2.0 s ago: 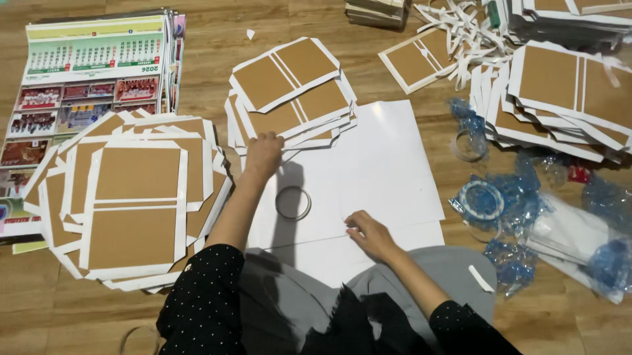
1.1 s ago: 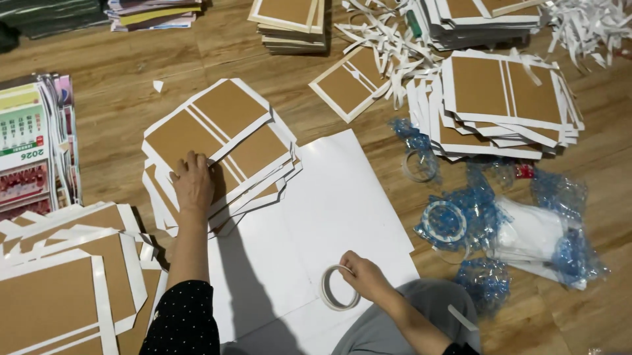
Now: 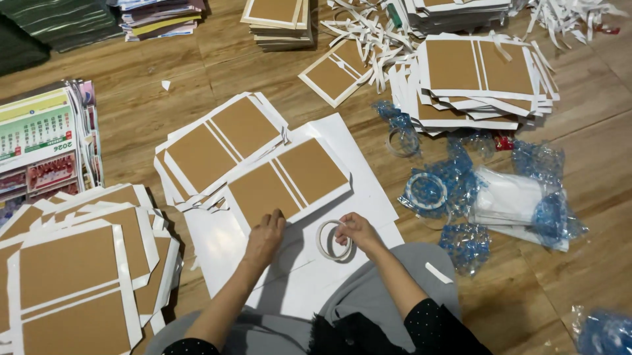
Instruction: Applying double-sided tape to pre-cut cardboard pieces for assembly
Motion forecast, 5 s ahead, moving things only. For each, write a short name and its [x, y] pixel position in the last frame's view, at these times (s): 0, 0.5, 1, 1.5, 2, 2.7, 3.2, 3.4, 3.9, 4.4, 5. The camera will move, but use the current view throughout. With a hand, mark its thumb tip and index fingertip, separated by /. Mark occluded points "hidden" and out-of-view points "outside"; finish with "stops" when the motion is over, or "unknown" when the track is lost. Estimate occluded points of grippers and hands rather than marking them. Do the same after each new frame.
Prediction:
white double-sided tape roll: [335, 241] [340, 234] [335, 241] [326, 261] [323, 277] [318, 283] [319, 258] [317, 258] [315, 272] [315, 280] [321, 261]
brown cardboard cover with white paper border: [288, 184] [302, 223] stops
left hand: [278, 224]/[280, 224] [287, 268]/[294, 263] [293, 268]/[290, 258] [308, 272]/[308, 257] [311, 273]/[310, 263] [306, 272]/[303, 269] [306, 273]/[304, 270] [302, 268]/[301, 264] [300, 266]/[300, 260] [309, 275]/[310, 272] [303, 272]/[307, 264]
right hand: [339, 229]/[339, 222] [346, 226]/[351, 218] [340, 232]/[342, 223] [326, 253]/[328, 242] [318, 268]/[318, 258] [322, 269]/[320, 263] [333, 249]/[328, 247] [330, 249]/[326, 252] [326, 256]/[321, 267] [326, 263]/[326, 270] [339, 249]/[335, 257]

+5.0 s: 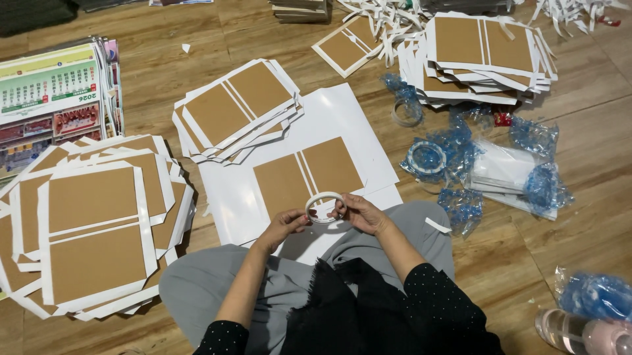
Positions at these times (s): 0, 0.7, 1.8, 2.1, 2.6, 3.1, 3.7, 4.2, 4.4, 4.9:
white double-sided tape roll: [325, 207] [316, 240] [308, 213] [324, 204] [322, 212] [319, 216] [315, 209] stops
left hand: [308, 217]/[312, 212] [312, 223]/[308, 235] [293, 199]/[294, 193] [314, 217]/[310, 214] [316, 224]/[313, 218] [308, 225]/[307, 223] [307, 216]/[305, 205] [307, 216]/[302, 210] stops
right hand: [342, 197]/[338, 205] [322, 223]/[326, 235] [322, 219]/[313, 210] [331, 208]/[323, 195] [315, 224]/[317, 214] [319, 219]/[318, 204] [309, 217]/[314, 214] stops

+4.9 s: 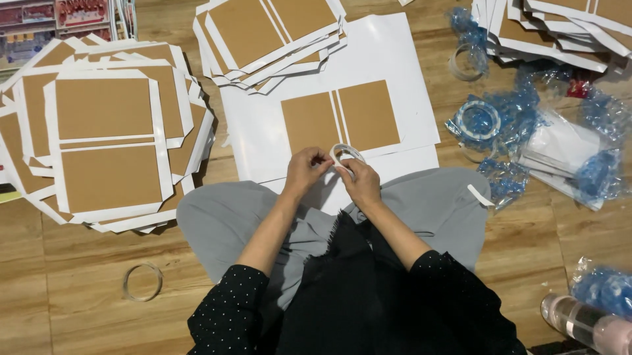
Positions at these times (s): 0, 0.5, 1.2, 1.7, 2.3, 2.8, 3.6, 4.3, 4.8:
white double-sided tape roll: [347, 158] [364, 170] [399, 158] [386, 162] [360, 163] [361, 165] [349, 167] stops
left hand: [333, 164]/[329, 160] [330, 163]/[328, 162] [304, 141]/[291, 133] [332, 153]/[330, 145] [328, 162]/[326, 163] [305, 156]/[306, 152] stops
right hand: [337, 168]/[340, 165] [354, 159]/[360, 151] [402, 128]/[411, 120] [381, 137]/[379, 135] [348, 160]/[349, 157] [340, 151]/[344, 151] [330, 150]/[331, 151] stops

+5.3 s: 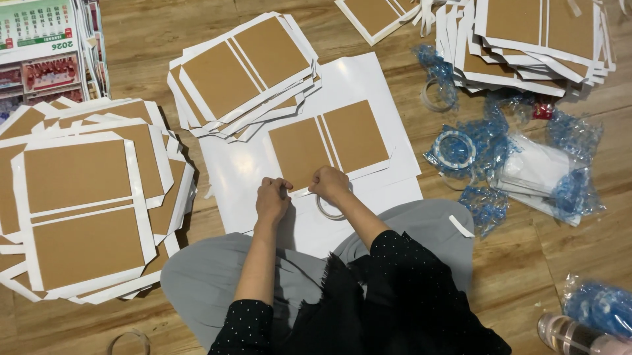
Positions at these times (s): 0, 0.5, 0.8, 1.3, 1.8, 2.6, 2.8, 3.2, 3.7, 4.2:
white double-sided tape roll: [333, 203] [332, 205] [332, 205] [331, 204] [336, 199] [404, 172] [413, 175] stops
right hand: [311, 187]/[313, 189] [312, 186]/[314, 187] [311, 187]/[314, 187] [311, 188]/[312, 187] [311, 190]/[314, 186] [381, 163]/[384, 159] [391, 164]/[393, 162] stops

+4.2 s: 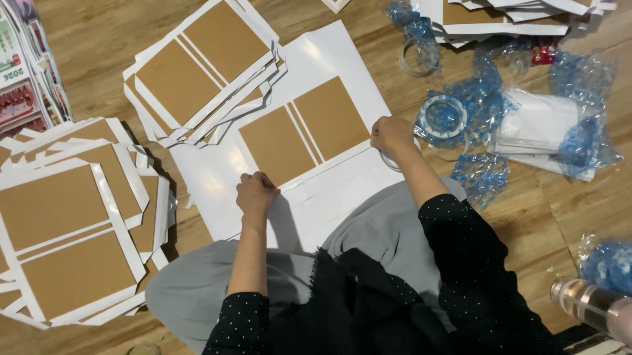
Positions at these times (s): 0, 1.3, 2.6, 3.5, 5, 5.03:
white double-sided tape roll: [398, 155] [396, 155] [376, 166] [389, 172] [384, 167] [383, 168]
left hand: [277, 191]/[268, 187] [333, 198]/[314, 173] [360, 178]/[361, 145] [354, 199]/[350, 171] [267, 186]/[264, 183] [268, 186]/[265, 183]
right hand: [375, 140]/[375, 140] [374, 137]/[375, 138] [365, 138]/[376, 139] [377, 124]/[382, 141] [362, 131]/[378, 130] [362, 132]/[378, 130]

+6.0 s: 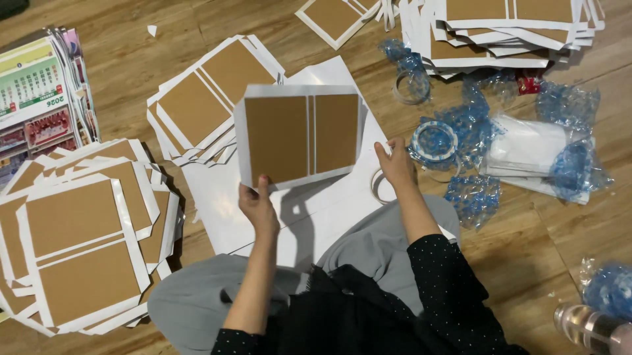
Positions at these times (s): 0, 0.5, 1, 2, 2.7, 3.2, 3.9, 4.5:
white double-sided tape roll: [388, 186] [365, 191] [334, 241] [315, 227] [334, 230] stops
brown cardboard cover with white paper border: [308, 135] [286, 154] [281, 161] stops
left hand: [263, 180]/[254, 176] [284, 164]/[274, 151] [326, 221]/[332, 228] [315, 223]/[310, 211] [318, 233]/[314, 229] stops
right hand: [378, 144]/[390, 145] [354, 152]/[354, 149] [358, 186]/[332, 189] [316, 220]/[313, 210] [321, 223]/[324, 222] [322, 229]/[324, 227] [318, 233]/[321, 229] [317, 234]/[322, 231]

